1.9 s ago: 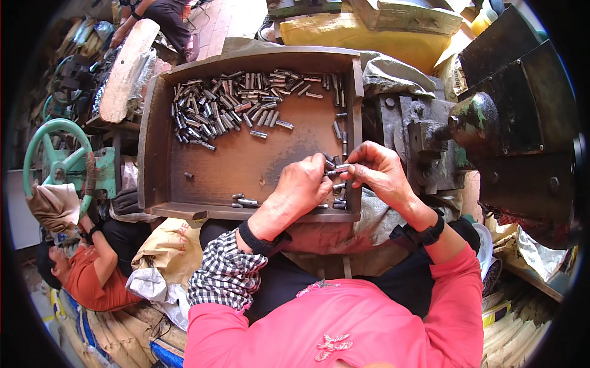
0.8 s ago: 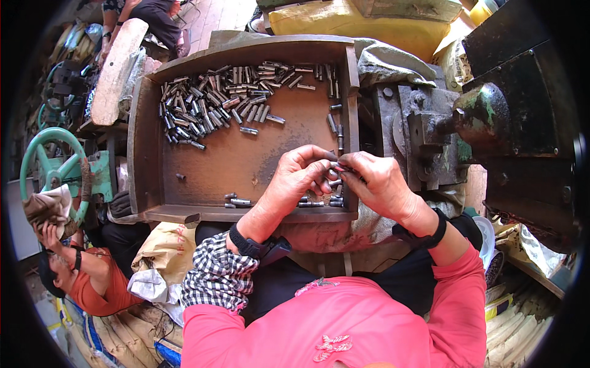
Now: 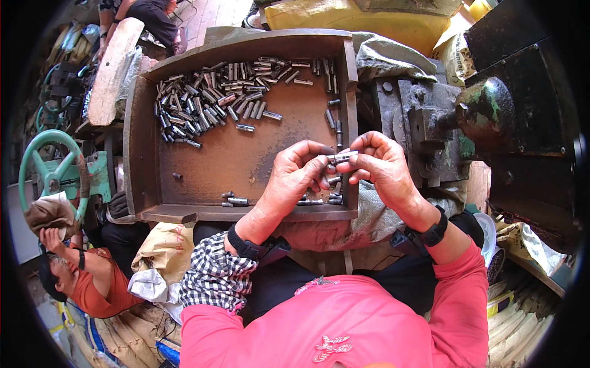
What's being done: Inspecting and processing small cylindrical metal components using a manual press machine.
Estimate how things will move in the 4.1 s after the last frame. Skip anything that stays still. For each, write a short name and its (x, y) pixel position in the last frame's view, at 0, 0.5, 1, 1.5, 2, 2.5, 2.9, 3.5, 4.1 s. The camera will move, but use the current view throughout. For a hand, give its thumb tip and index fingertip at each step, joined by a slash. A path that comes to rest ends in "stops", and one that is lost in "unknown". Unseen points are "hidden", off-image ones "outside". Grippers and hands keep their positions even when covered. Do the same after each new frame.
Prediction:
small metal cylinder: (342, 158) (344, 163) (298, 145) (301, 163) (303, 180) (313, 211) hidden hidden (241, 168)
small metal cylinder: (330, 119) (330, 119) (328, 118) (332, 122) (366, 187) (338, 219) (342, 226) (349, 222) (249, 167)
left hand: (323, 157)/(329, 152) (331, 178)/(343, 151) (296, 147)/(303, 142) (314, 186)/(317, 172) (312, 185)/(307, 173) (322, 216)/(327, 211) (336, 229)/(335, 213) (348, 232)/(354, 208) (251, 174)/(258, 163)
right hand: (355, 151)/(353, 146) (353, 161)/(353, 156) (339, 123)/(340, 114) (336, 126)/(343, 119) (362, 191)/(363, 185) (356, 213)/(355, 208) (355, 222)/(357, 220) (359, 222)/(360, 224) (323, 151)/(321, 148)

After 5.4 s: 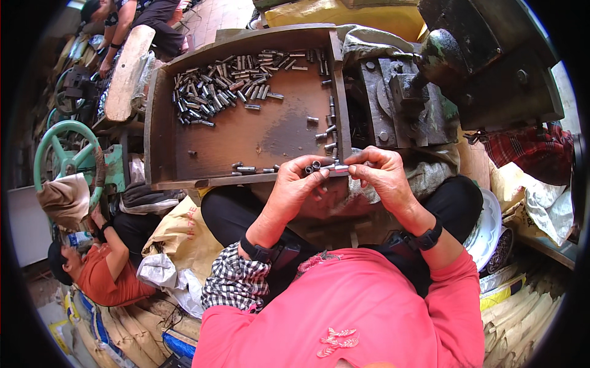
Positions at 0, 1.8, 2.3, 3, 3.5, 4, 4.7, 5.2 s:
green press handwheel with red plaid cloth: (556, 87) (556, 87) (547, 72) hidden hidden hidden hidden hidden
small metal cylinder: (309, 170) (343, 152) (353, 86) hidden hidden hidden (385, 93) (380, 95)
small metal cylinder: (316, 166) (350, 151) (359, 84) (370, 91) (379, 90) (381, 95) hidden hidden
small metal cylinder: (339, 169) (373, 161) (374, 88) (385, 97) hidden hidden hidden hidden
left hand: (327, 171)/(329, 163) (365, 159)/(364, 159) (368, 88)/(366, 89) (382, 98)/(379, 98) (390, 97)/(386, 95) (379, 99)/(384, 94) (390, 97)/(388, 94) (380, 94)/(383, 90)
right hand: (352, 169)/(348, 164) (428, 194)/(435, 176) (538, 163)/(553, 157) unknown

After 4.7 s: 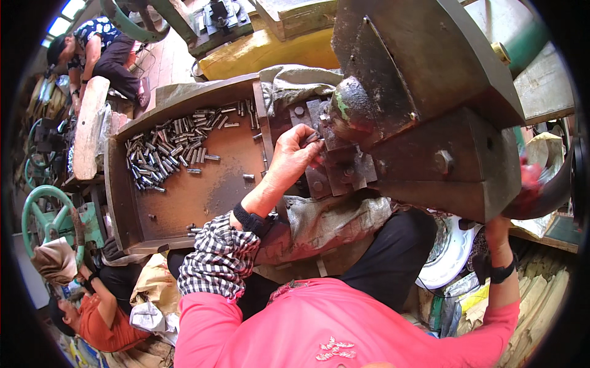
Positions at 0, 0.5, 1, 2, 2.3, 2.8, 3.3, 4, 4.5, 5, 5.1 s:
green press handwheel with red plaid cloth: (530, 78) (540, 95) (538, 95) (518, 78) (503, 68) (503, 68) (503, 68) (503, 68) (503, 68) hidden hidden
small metal cylinder: hidden hidden hidden hidden hidden hidden hidden hidden (225, 162) (245, 195) (245, 195)
left hand: (318, 143)/(317, 138) (304, 145)/(310, 136) (312, 142)/(315, 138) (258, 213)/(257, 200) (269, 216)/(273, 202) (268, 214)/(271, 203) (249, 214)/(245, 204) (238, 202)/(231, 199) (234, 199)/(226, 195) (233, 194)/(240, 189) (232, 194)/(240, 188)
right hand: (486, 192)/(491, 171) (566, 182)/(563, 159) (568, 182)/(562, 167) unknown

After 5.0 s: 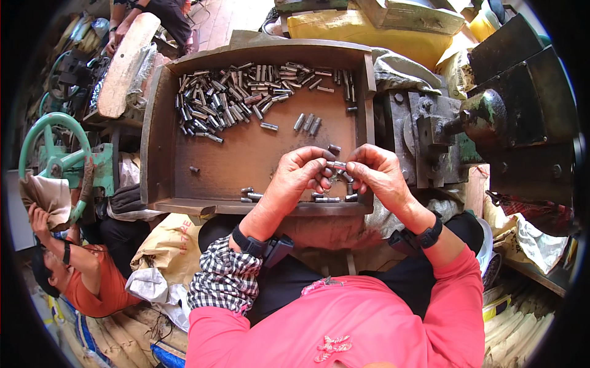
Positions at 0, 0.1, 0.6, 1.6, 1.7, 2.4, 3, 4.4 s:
small metal cylinder: (336, 166) (337, 165) (339, 165) (347, 169) (348, 169) (349, 171) (339, 212) (326, 155)
left hand: (323, 161)/(329, 158) (324, 161)/(330, 157) (326, 160)/(332, 160) (332, 163)/(337, 162) (332, 163)/(337, 162) (339, 169)/(342, 165) (340, 226)/(359, 196) (334, 162)/(333, 158)
right hand: (350, 166)/(350, 168) (351, 166)/(349, 167) (354, 166)/(352, 165) (362, 169)/(360, 167) (362, 170)/(360, 167) (363, 169)/(361, 169) (348, 211)/(334, 190) (354, 172)/(356, 161)

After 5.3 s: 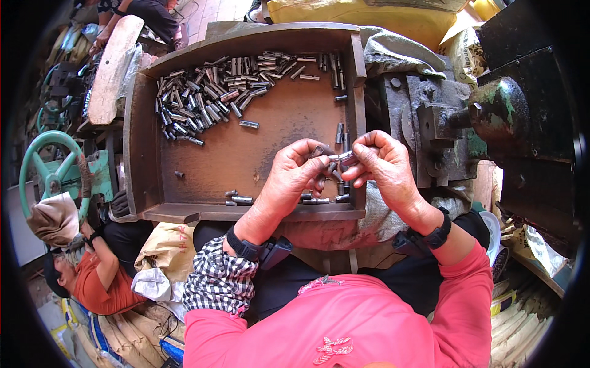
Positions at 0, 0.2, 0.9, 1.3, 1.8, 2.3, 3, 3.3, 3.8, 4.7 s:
small metal cylinder: (319, 151) (321, 151) (298, 147) (286, 146) (293, 153) (300, 161) (305, 154) (303, 153) (305, 153) (309, 156)
small metal cylinder: (343, 158) (345, 157) (343, 171) (293, 158) (300, 160) (308, 162) (314, 151) (311, 149) (313, 150) (322, 149)
small metal cylinder: hidden hidden hidden (338, 134) (330, 139) (324, 144) (346, 161) (342, 157) (352, 169) (344, 156)
left hand: (326, 158)/(328, 152) (328, 157)/(329, 153) (337, 177)/(340, 159) (288, 153)/(296, 144) (303, 173)/(299, 167) (313, 174)/(316, 164) (321, 161)/(326, 154) (320, 159)/(325, 152) (323, 160)/(325, 153) (331, 159)/(334, 153)
right hand: (359, 145)/(356, 147) (362, 144)/(359, 147) (353, 162)/(355, 164) (345, 143)/(346, 141) (342, 137)/(343, 134) (336, 138)/(330, 126) (354, 158)/(355, 152) (357, 157)/(357, 151) (361, 168)/(350, 154) (363, 148)/(358, 151)

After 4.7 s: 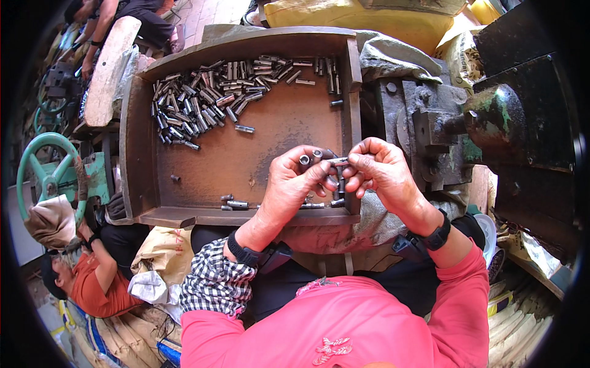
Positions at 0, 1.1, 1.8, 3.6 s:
small metal cylinder: (304, 161) (342, 149) hidden (398, 123)
small metal cylinder: (317, 155) (355, 145) hidden hidden
small metal cylinder: (338, 161) (376, 155) (401, 122) hidden
left hand: (326, 164)/(329, 158) (369, 158)/(364, 152) (392, 121)/(389, 121) (406, 131)/(403, 125)
right hand: (357, 154)/(353, 156) (544, 230)/(552, 218) unknown

